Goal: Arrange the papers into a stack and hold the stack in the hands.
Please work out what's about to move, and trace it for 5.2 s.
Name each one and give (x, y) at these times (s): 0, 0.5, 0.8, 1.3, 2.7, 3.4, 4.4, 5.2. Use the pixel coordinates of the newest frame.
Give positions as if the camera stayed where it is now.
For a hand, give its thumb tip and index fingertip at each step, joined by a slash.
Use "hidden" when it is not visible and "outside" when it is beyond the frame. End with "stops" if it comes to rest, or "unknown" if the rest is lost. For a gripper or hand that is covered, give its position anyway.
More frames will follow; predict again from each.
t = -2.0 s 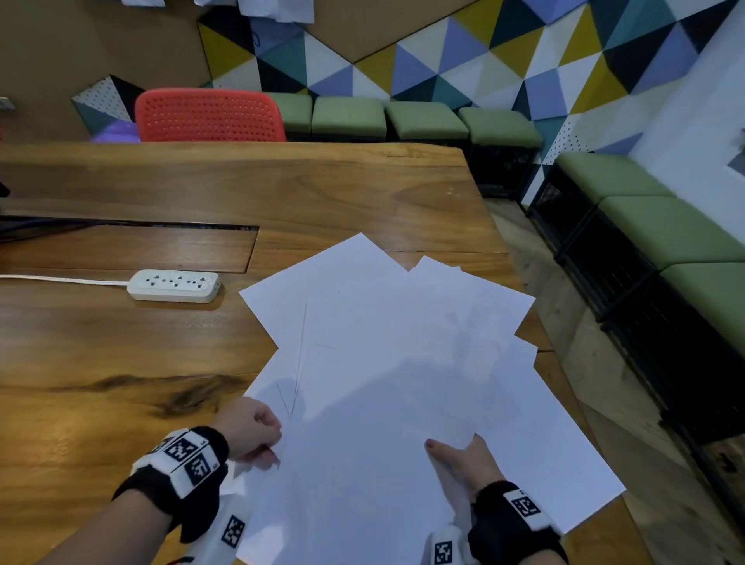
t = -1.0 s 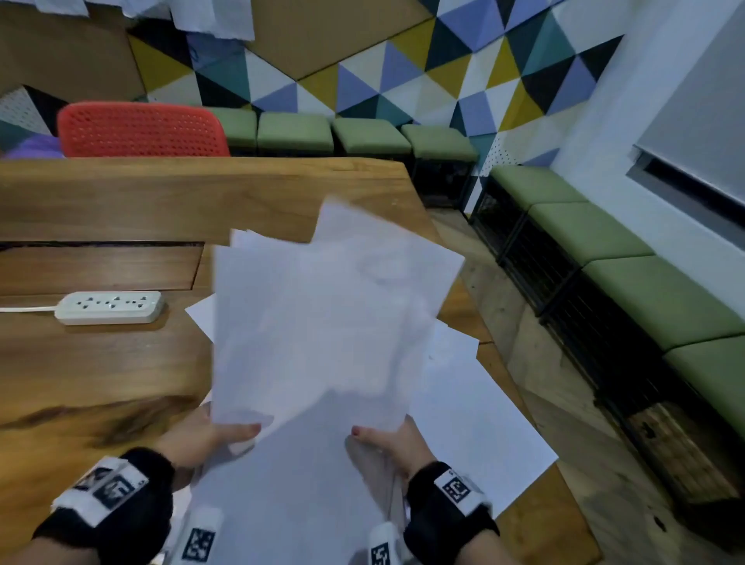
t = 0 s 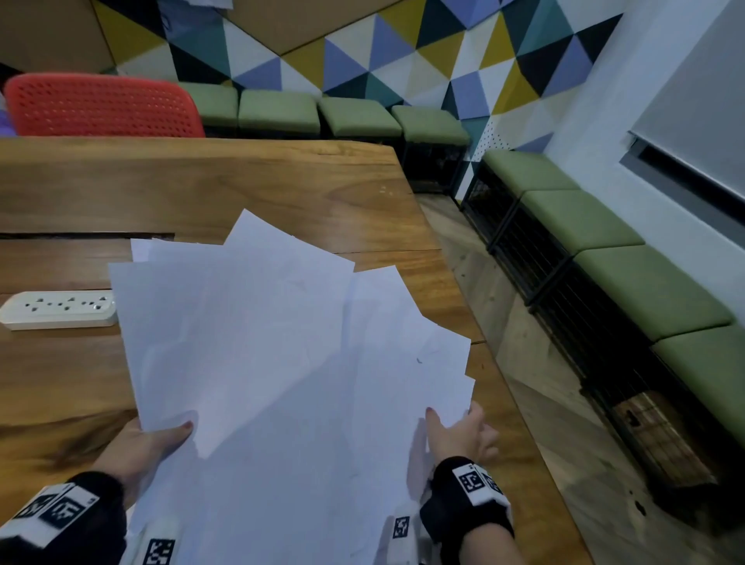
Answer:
stack of white paper sheets: (285, 396) (278, 400) (284, 401) (284, 412) (286, 400) (290, 411) (282, 404) (291, 398)
left hand: (194, 421)/(199, 407) (197, 425)/(202, 410) (197, 428)/(200, 414) (196, 432)/(195, 419) (197, 439)/(196, 424) (198, 414)/(201, 410) (189, 392)/(199, 398) (194, 434)/(200, 420)
right hand: (428, 411)/(469, 401) (368, 438)/(379, 429) (385, 427)/(394, 415) (421, 405)/(415, 400) (535, 285)/(509, 232) (365, 430)/(371, 423) (395, 394)/(380, 375) (395, 399)/(394, 399)

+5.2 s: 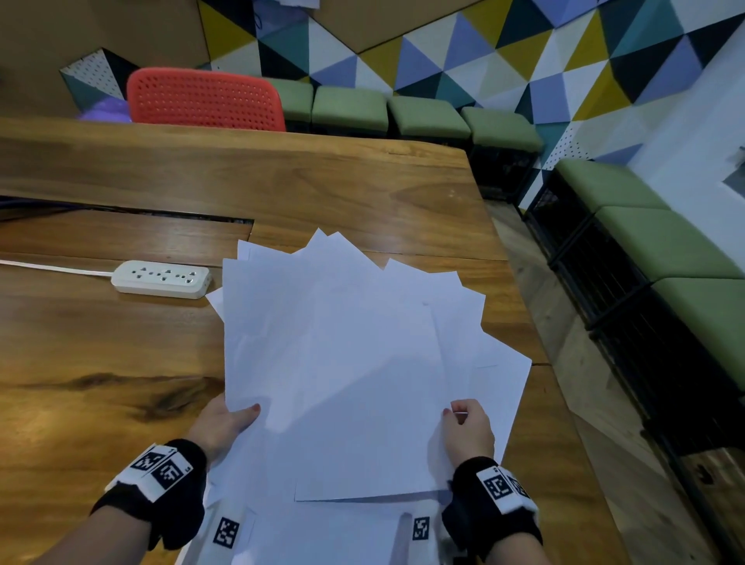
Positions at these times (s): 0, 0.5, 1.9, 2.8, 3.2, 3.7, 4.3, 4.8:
stack of white paper sheets: (349, 390) (343, 396) (343, 394) (339, 385) (323, 380) (334, 394) (316, 405) (326, 348)
left hand: (261, 409)/(265, 396) (270, 381)/(268, 381) (279, 420)/(270, 395) (260, 410)/(262, 387) (239, 409)/(247, 377) (248, 425)/(258, 397) (262, 422)/(264, 394) (246, 415)/(280, 378)
right hand: (451, 409)/(450, 409) (389, 434)/(389, 442) (462, 402)/(446, 399) (437, 428)/(452, 439) (464, 383)/(467, 388) (430, 398)/(423, 389) (441, 384)/(451, 379) (431, 380)/(412, 392)

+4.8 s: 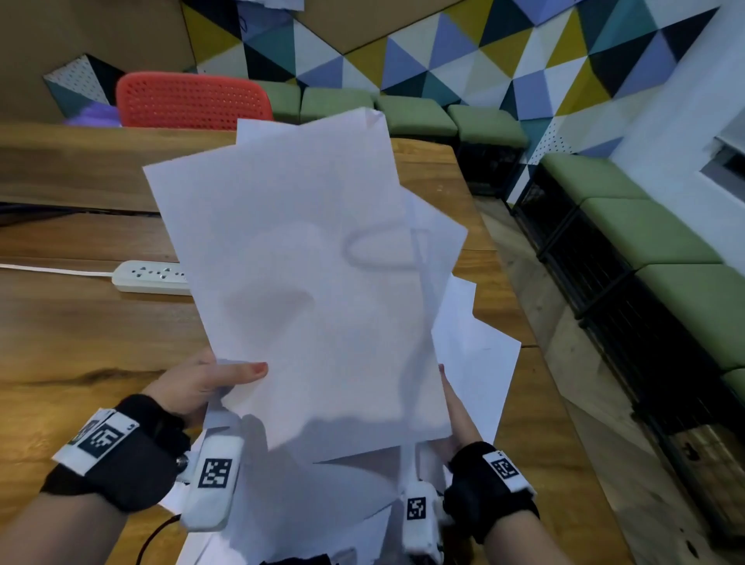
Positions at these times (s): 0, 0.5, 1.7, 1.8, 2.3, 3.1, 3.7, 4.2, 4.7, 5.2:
stack of white paper sheets: (326, 332) (331, 382) (302, 376) (305, 373) (298, 362) (288, 369) (281, 381) (279, 381) (280, 378) (275, 380)
left hand: (257, 387)/(285, 358) (251, 428)/(269, 394) (242, 392)/(243, 376) (244, 391)/(245, 375) (242, 385)/(241, 371) (232, 388)/(232, 374) (225, 397)/(221, 382) (222, 398)/(219, 382) stops
right hand: (426, 360)/(409, 375) (392, 415)/(381, 392) (394, 404)/(406, 378) (408, 379)/(417, 368) (409, 389)/(403, 349) (414, 378)/(442, 370) (401, 371)/(431, 369) (387, 367)/(401, 371) (375, 368)/(406, 360) (368, 380)/(380, 392)

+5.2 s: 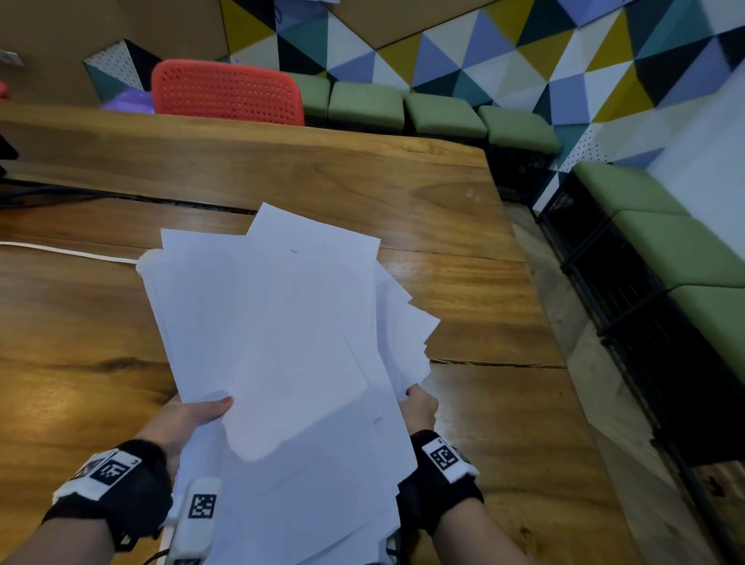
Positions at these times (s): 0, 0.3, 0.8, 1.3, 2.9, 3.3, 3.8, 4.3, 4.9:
stack of white paper sheets: (291, 384) (284, 385) (300, 382) (321, 379) (374, 357) (368, 345) (370, 359) (248, 335) (305, 350)
left hand: (234, 402)/(234, 385) (217, 408)/(215, 392) (216, 405)/(217, 387) (219, 398)/(219, 380) (258, 315)/(308, 350) (288, 414)/(305, 390) (297, 416)/(316, 385) (192, 362)/(195, 383) (241, 378)/(251, 377)
right hand: (386, 391)/(399, 406) (371, 391)/(392, 378) (429, 385)/(428, 387) (541, 347)/(540, 354) (431, 402)/(418, 397) (441, 408)/(457, 412) (438, 409)/(450, 409) (418, 386)/(447, 372) (407, 345)/(414, 360)

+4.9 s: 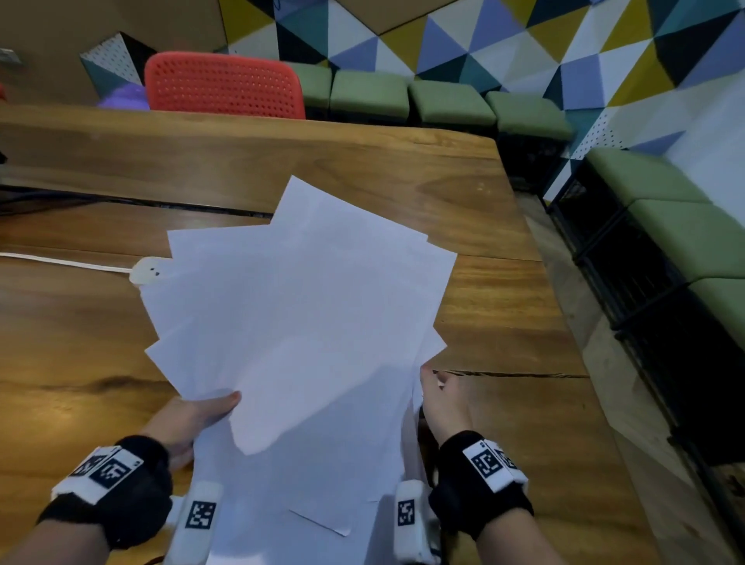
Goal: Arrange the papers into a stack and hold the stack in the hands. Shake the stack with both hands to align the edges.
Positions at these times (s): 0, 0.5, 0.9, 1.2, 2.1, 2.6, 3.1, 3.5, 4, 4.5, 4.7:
stack of white paper sheets: (309, 367) (328, 365) (367, 295) (383, 292) (431, 249) (410, 259) (412, 201) (411, 241) (415, 260) (417, 262) (414, 268)
left hand: (240, 399)/(250, 397) (258, 399)/(269, 399) (263, 404)/(294, 367) (287, 406)/(306, 353) (306, 358)/(296, 345) (302, 371)/(286, 347) (284, 338)/(278, 319) (296, 358)/(285, 344) (298, 422)/(292, 328) (142, 295)/(219, 267) (180, 366)/(260, 320)
right hand: (418, 360)/(425, 373) (400, 412)/(403, 384) (456, 409)/(449, 355) (477, 373)/(488, 343) (489, 380)/(513, 364) (465, 404)/(476, 421) (487, 367)/(470, 391) (476, 371)/(477, 377) (493, 364)/(516, 365) (493, 371)/(506, 356) (505, 401)/(491, 369)

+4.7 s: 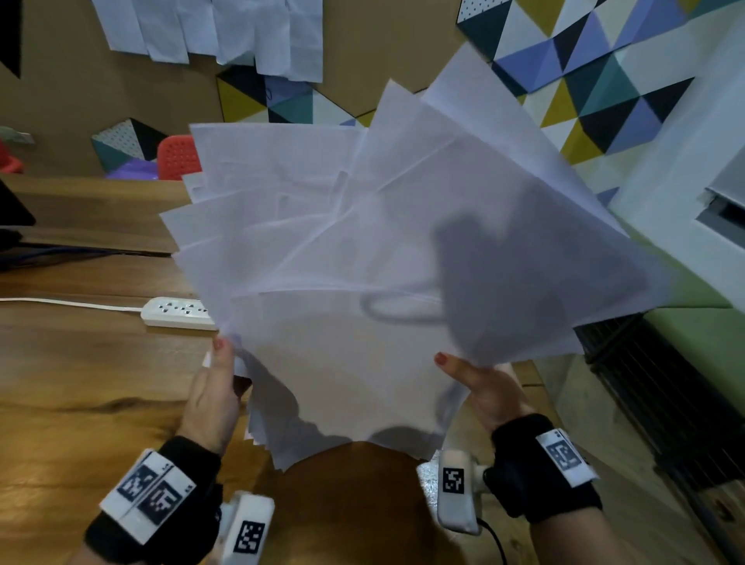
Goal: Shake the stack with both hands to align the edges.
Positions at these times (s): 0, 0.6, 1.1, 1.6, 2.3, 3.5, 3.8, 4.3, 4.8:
stack of white paper sheets: (372, 274) (367, 288) (379, 277) (380, 293) (402, 269) (370, 300) (368, 325) stops
left hand: (214, 336)/(263, 323) (304, 354)/(289, 326) (306, 341)/(283, 300) (301, 334)/(292, 312) (305, 298)/(317, 304) (315, 360)/(307, 296) (319, 362)/(306, 296) (321, 345)/(298, 316) (323, 377)/(305, 331)
right hand: (438, 359)/(436, 349) (416, 363)/(425, 340) (428, 370)/(431, 363) (429, 357)/(443, 338) (437, 316)/(432, 332) (421, 347)/(466, 315) (416, 356)/(445, 307) (411, 365)/(416, 350) (402, 364)/(438, 326)

